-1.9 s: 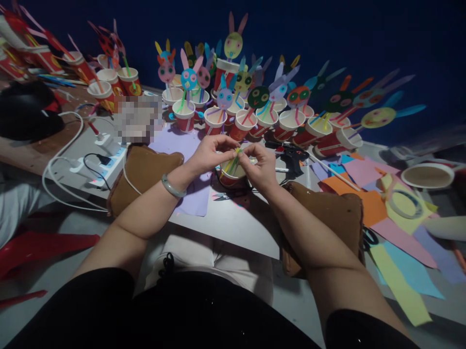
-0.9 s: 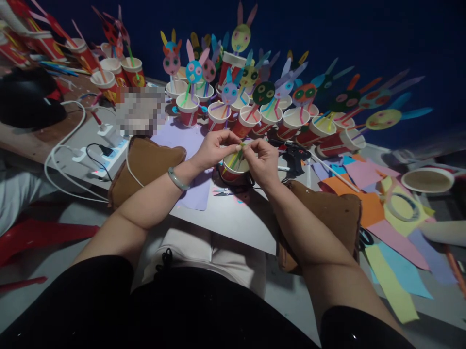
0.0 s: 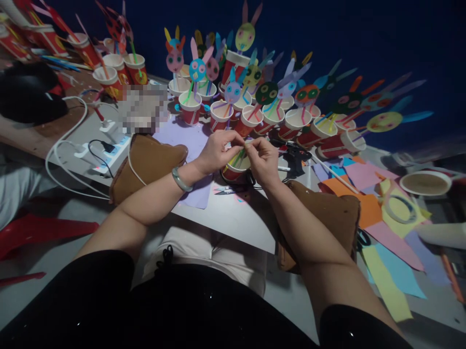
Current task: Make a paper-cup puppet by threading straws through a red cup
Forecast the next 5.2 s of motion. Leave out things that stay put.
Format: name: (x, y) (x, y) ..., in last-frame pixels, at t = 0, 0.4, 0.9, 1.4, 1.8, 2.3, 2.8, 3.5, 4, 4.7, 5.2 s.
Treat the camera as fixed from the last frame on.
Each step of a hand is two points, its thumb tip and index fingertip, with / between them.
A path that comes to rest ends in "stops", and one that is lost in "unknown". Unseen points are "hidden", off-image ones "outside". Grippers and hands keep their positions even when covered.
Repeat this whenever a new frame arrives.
red paper cup with straws: (236, 168) (236, 168) (235, 169) (236, 168) (234, 168) (233, 165) (232, 160) (235, 152) (233, 153) (236, 152) (237, 149)
left hand: (242, 148)/(243, 147) (248, 146)/(242, 141) (243, 146)/(243, 143) (245, 144)/(243, 143) (238, 160)/(240, 149) (238, 160)/(241, 156) (232, 154)/(233, 148) (239, 144)/(232, 133) (234, 152)/(231, 144) (237, 140)/(234, 133) (237, 133)/(237, 132)
right hand: (243, 141)/(248, 152) (242, 146)/(247, 152) (240, 146)/(245, 154) (241, 146)/(245, 153) (241, 147)/(244, 151) (246, 147)/(245, 134) (227, 169)/(225, 142) (233, 162)/(233, 138) (231, 164)/(232, 140) (232, 163)/(232, 140) (234, 160)/(234, 139)

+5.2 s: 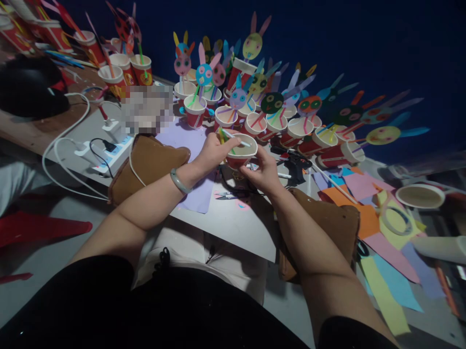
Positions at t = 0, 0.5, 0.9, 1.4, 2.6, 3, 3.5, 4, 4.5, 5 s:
red paper cup with straws: (240, 154) (240, 154) (242, 153) (243, 154) (239, 158) (239, 159) (237, 158) (235, 160) (234, 162) (231, 163)
left hand: (241, 138)/(241, 137) (242, 134)/(237, 135) (244, 140)/(239, 138) (247, 143)/(244, 136) (250, 142)/(243, 147) (254, 153)/(249, 150) (250, 156)/(248, 144) (252, 152)/(248, 147) (250, 135)/(243, 148) (250, 140)/(240, 150)
right hand: (237, 166)/(238, 144) (235, 166)/(237, 143) (235, 163)/(237, 144) (233, 165)/(245, 135) (249, 149)/(252, 150) (252, 149)/(254, 153) (250, 148)/(257, 153) (249, 152)/(250, 152) (244, 154)/(246, 154) (240, 157)/(243, 158)

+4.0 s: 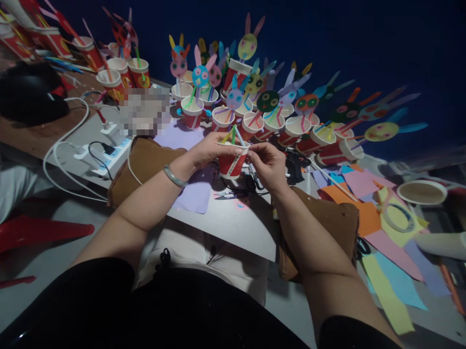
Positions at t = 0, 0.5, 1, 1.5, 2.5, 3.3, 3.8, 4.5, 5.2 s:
red paper cup with straws: (232, 160) (231, 161) (228, 163) (232, 157) (231, 173) stops
left hand: (248, 151)/(245, 146) (246, 135)/(240, 148) (246, 139)/(237, 150) (230, 113)/(235, 137) (251, 152)/(247, 152) (248, 155)/(245, 148) (250, 155)/(246, 150) (250, 157)/(243, 153) (251, 157)/(245, 155)
right hand: (246, 151)/(247, 152) (241, 154)/(244, 154) (237, 157)/(240, 158) (243, 152)/(245, 152) (245, 149)/(252, 151) (241, 151)/(247, 157) (243, 150)/(249, 157) stops

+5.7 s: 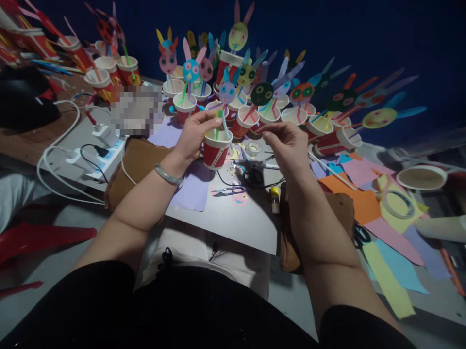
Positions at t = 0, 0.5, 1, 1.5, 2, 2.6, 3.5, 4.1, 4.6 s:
red paper cup with straws: (216, 149) (214, 141) (225, 161) (228, 171) stops
yellow glue tube: (275, 199) (275, 199) (275, 205) (274, 130) (274, 122) (243, 137) (258, 129) (250, 133) (243, 140)
left hand: (222, 119)/(220, 119) (209, 108)/(207, 107) (232, 133)/(227, 133) (239, 144)/(234, 144) (244, 147)/(236, 146) (244, 148)/(237, 148) (241, 149)/(238, 148) (246, 151)/(240, 152) (239, 148)/(237, 149)
right hand: (260, 132)/(261, 131) (278, 137)/(272, 135) (270, 194)/(272, 189) (265, 135)/(274, 119) (267, 129)/(274, 115) (241, 144)/(241, 133) (254, 138)/(259, 123) (248, 140)/(249, 129) (239, 147)/(241, 136)

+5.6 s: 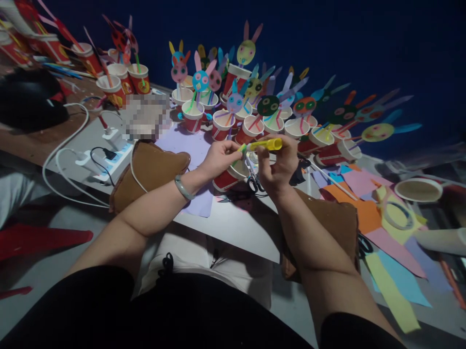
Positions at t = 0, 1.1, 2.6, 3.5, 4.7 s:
red paper cup with straws: (229, 174) (229, 175) (229, 174) (229, 175) (225, 163)
yellow glue tube: (267, 144) (265, 146) (270, 144) hidden (256, 194)
left hand: (243, 153)/(241, 154) (243, 153)/(241, 153) (243, 154)/(242, 153) (242, 154)/(240, 153) (231, 137)/(230, 136)

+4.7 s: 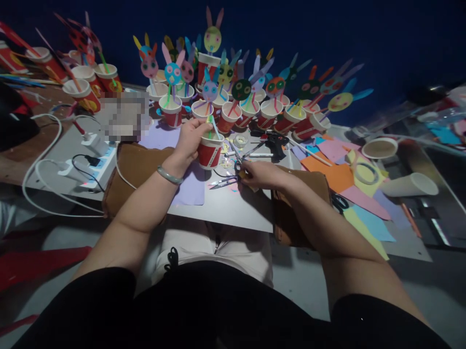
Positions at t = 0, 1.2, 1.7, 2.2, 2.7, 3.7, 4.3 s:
red paper cup with straws: (210, 151) (213, 155) (214, 157) (215, 159) (216, 158) (219, 161) (219, 161)
yellow glue tube: (244, 175) (248, 185) stops
black hot glue gun: (275, 144) (275, 139) (284, 110) (282, 124) (277, 127) (253, 138) (251, 141)
left hand: (212, 125)/(211, 124) (219, 129)/(215, 130) (219, 132)/(217, 132) (222, 134)/(220, 134) (222, 131)/(218, 133) (226, 137)/(223, 137) (226, 139)/(224, 136)
right hand: (242, 179)/(242, 173) (275, 143)/(286, 139) (267, 122)/(267, 129) (256, 136)/(259, 137) (255, 139)/(268, 137) (253, 148)/(245, 150) (245, 153)/(245, 158)

